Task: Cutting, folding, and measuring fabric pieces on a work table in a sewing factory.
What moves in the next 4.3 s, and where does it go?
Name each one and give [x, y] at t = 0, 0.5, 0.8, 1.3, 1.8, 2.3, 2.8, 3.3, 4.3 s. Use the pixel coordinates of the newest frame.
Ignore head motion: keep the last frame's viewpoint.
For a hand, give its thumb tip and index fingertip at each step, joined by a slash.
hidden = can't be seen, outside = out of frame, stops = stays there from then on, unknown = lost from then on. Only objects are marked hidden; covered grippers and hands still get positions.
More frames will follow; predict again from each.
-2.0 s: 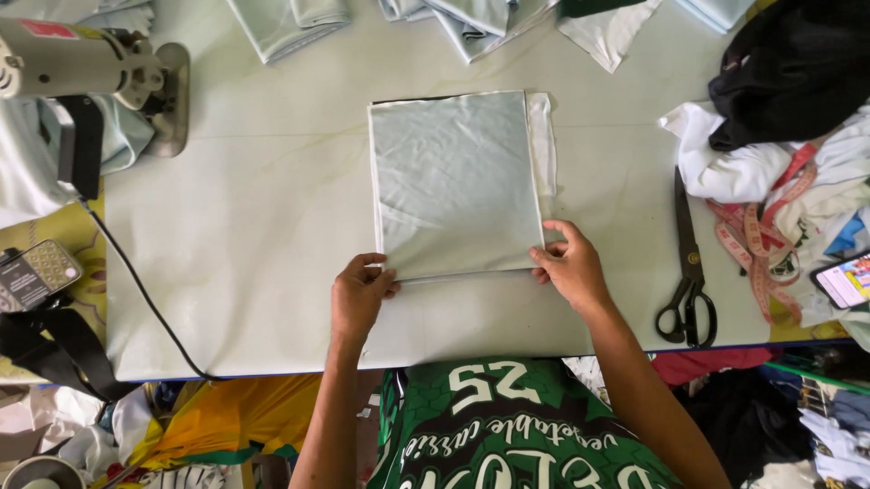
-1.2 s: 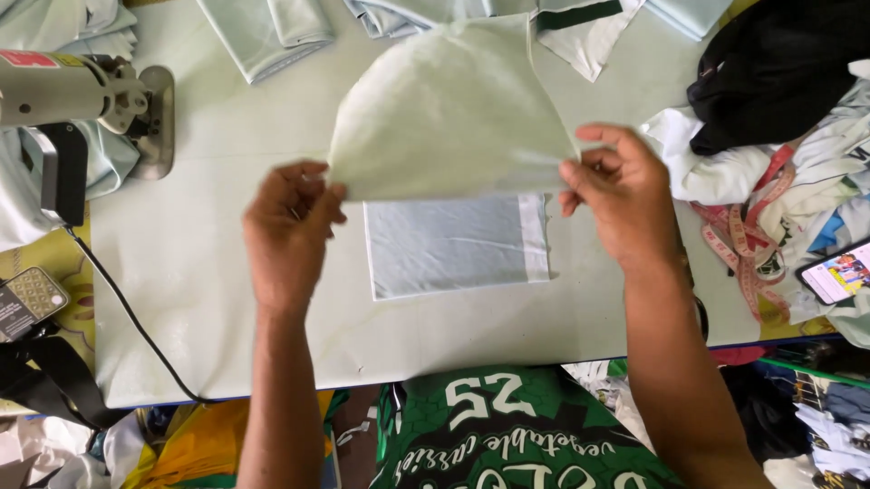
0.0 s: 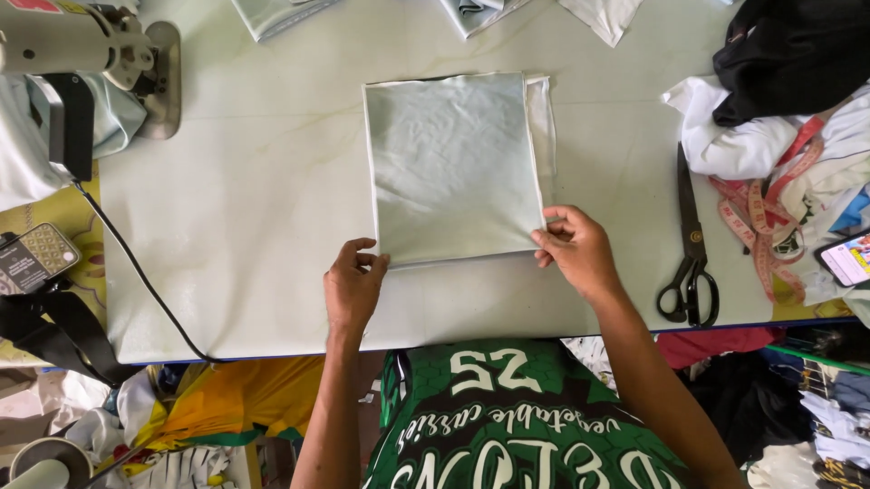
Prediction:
pale blue fabric square with thin white edges: [453, 168] [451, 170] [452, 171] [452, 172] [452, 172] [451, 173] [454, 176] [454, 179] [451, 188]
left hand: [382, 261]/[373, 247] [388, 270]/[391, 266] [387, 269]/[390, 266] [386, 270]/[388, 271] [412, 273]/[409, 266] [430, 271]/[429, 274] [431, 274]/[430, 275] [382, 258]/[374, 248] [492, 255]/[479, 205]
right hand: [537, 235]/[546, 216] [536, 253]/[532, 241] [538, 247]/[534, 245] [538, 251]/[535, 251] [538, 261]/[534, 253] [538, 263]/[540, 266] [536, 265]/[539, 265] [525, 240]/[529, 208] [536, 104]/[540, 99]

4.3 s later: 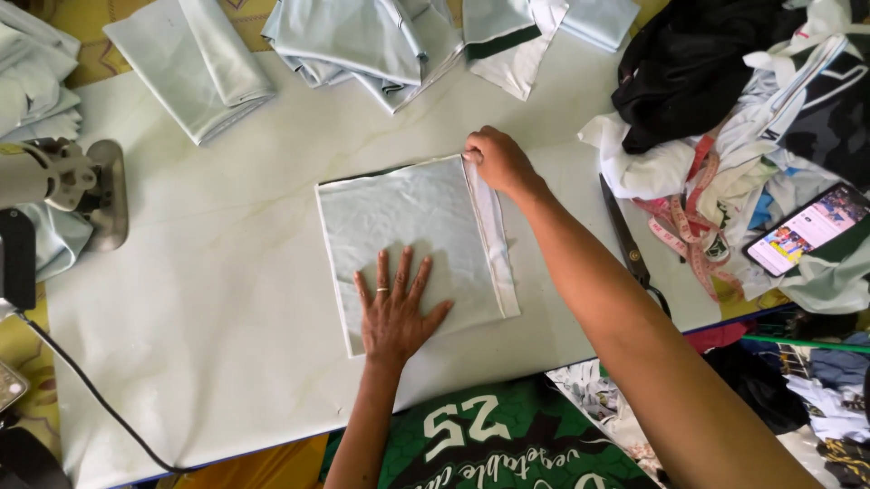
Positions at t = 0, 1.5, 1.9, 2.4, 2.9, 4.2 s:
left hand: [451, 304]/[430, 258] [450, 298]/[428, 251] [450, 294]/[428, 248] [432, 286]/[401, 240] [362, 349]/[361, 343] [350, 270]/[329, 250]
right hand: [469, 156]/[471, 152] [459, 164]/[455, 146] [425, 197]/[419, 177] [437, 162]/[438, 146] [503, 314]/[504, 300] [495, 303]/[510, 290]

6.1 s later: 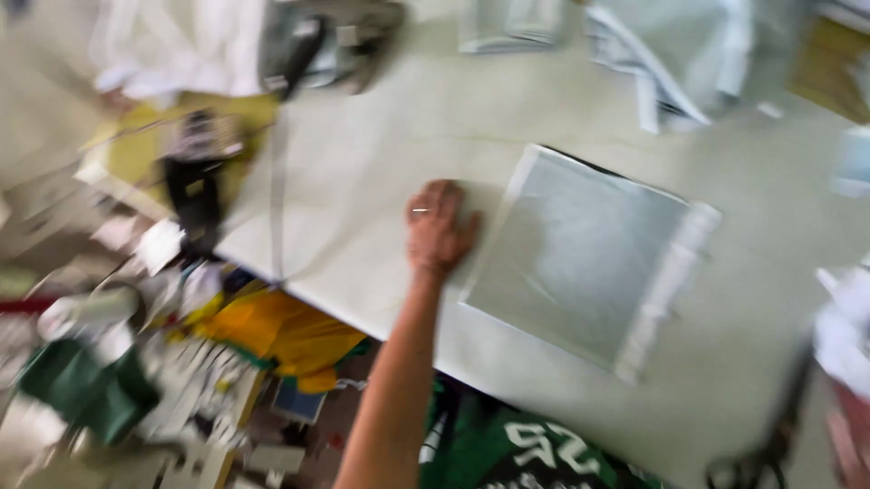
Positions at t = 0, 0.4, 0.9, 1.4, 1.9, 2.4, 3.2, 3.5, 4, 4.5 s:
pale blue fabric with dark green inside and wide white border: hidden outside [693, 428] [571, 324] [613, 414] [749, 313] [593, 312] [585, 313] [591, 309] [605, 330]
left hand: [476, 214]/[459, 187] [512, 258]/[512, 236] [583, 377]/[583, 371] [476, 346]/[470, 337] [482, 356]/[485, 317] [536, 263]/[531, 239] [510, 277]/[510, 268] [544, 215]/[545, 210] [554, 230]/[557, 231] [506, 399]/[507, 405]
right hand: [825, 272]/outside outside [785, 361]/[807, 363] [621, 384]/[637, 393] outside/[759, 478] outside [690, 358]/[698, 355] [698, 283]/[702, 274] [692, 282]/[704, 271] [678, 438]/[674, 426]

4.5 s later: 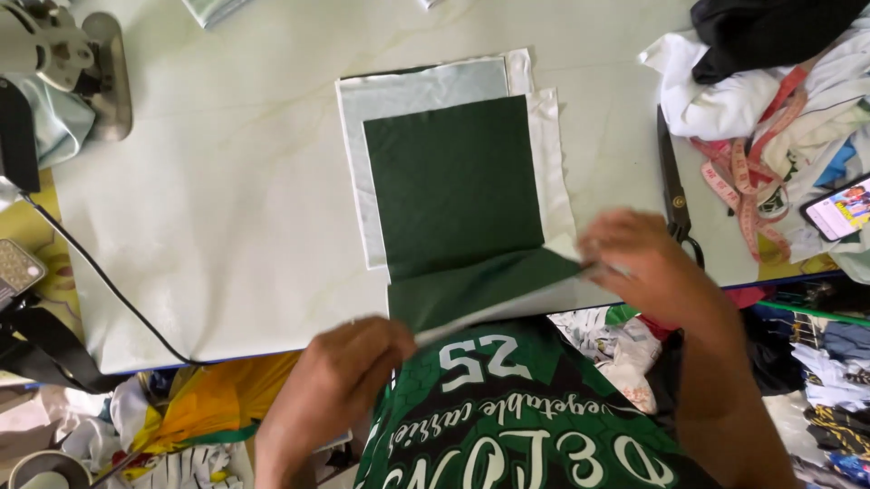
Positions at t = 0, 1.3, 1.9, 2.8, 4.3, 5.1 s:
pale blue fabric with dark green inside and wide white border: [469, 224] [473, 204] [473, 200] [469, 166] [446, 147] [448, 157]
left hand: [401, 347]/[405, 351] [375, 135]/[380, 116] [392, 283]/[386, 286] [376, 231]/[361, 231] [364, 243]/[354, 232] [358, 255]/[350, 250]
right hand: [585, 272]/[577, 264] [538, 130]/[535, 122] [574, 260]/[584, 258] [595, 188]/[606, 172] [546, 210]/[553, 199] [546, 231]/[552, 220]

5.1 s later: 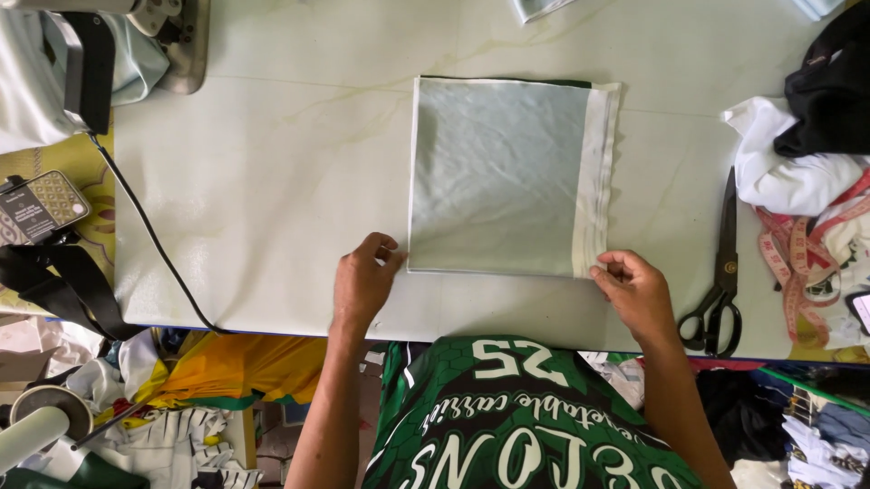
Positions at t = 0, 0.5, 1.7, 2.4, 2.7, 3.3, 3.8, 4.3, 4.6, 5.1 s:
pale blue fabric with dark green inside and wide white border: [510, 177] [502, 178] [498, 175] [487, 178] [477, 213] outside outside stops
folded pale blue garment panel with white print: outside outside outside outside outside outside outside outside outside [471, 238]
left hand: [403, 257]/[395, 251] [418, 268]/[418, 267] [434, 274]/[434, 273] [436, 279]/[430, 273] [430, 267]/[422, 247] [424, 256]/[420, 242] [419, 247]/[419, 238] [419, 250]/[420, 239] [424, 255]/[422, 242] [437, 251]/[440, 261]
right hand: [594, 271]/[601, 260] [594, 277]/[594, 270] [553, 275]/[550, 276] [542, 278]/[543, 283] [578, 240]/[571, 244] outside outside outside outside [520, 191]/[509, 166]

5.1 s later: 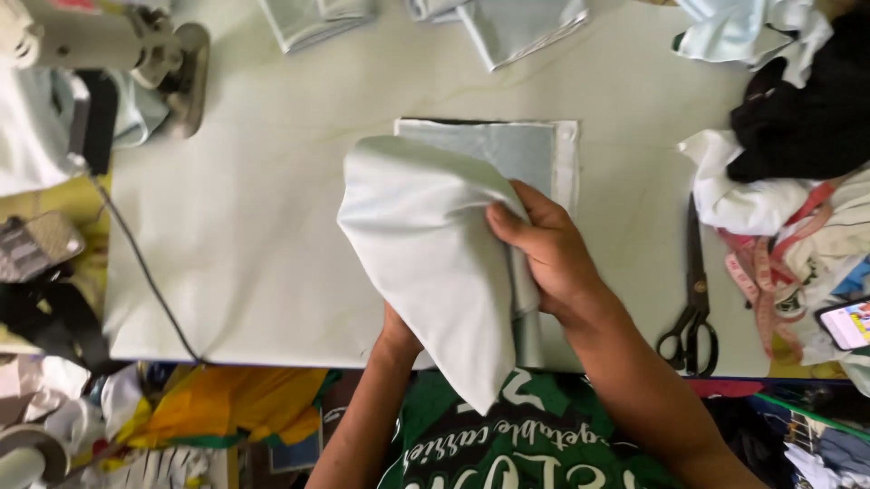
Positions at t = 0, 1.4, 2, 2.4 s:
folded pale blue garment panel with white print: [442, 258] [428, 284] stops
left hand: [417, 277]/[420, 286] [317, 314]/[293, 281] [340, 291]/[327, 282] [337, 290]/[330, 291]
right hand: [485, 214]/[475, 193] [531, 286]/[538, 276] [529, 290]/[540, 277] [536, 291]/[542, 283]

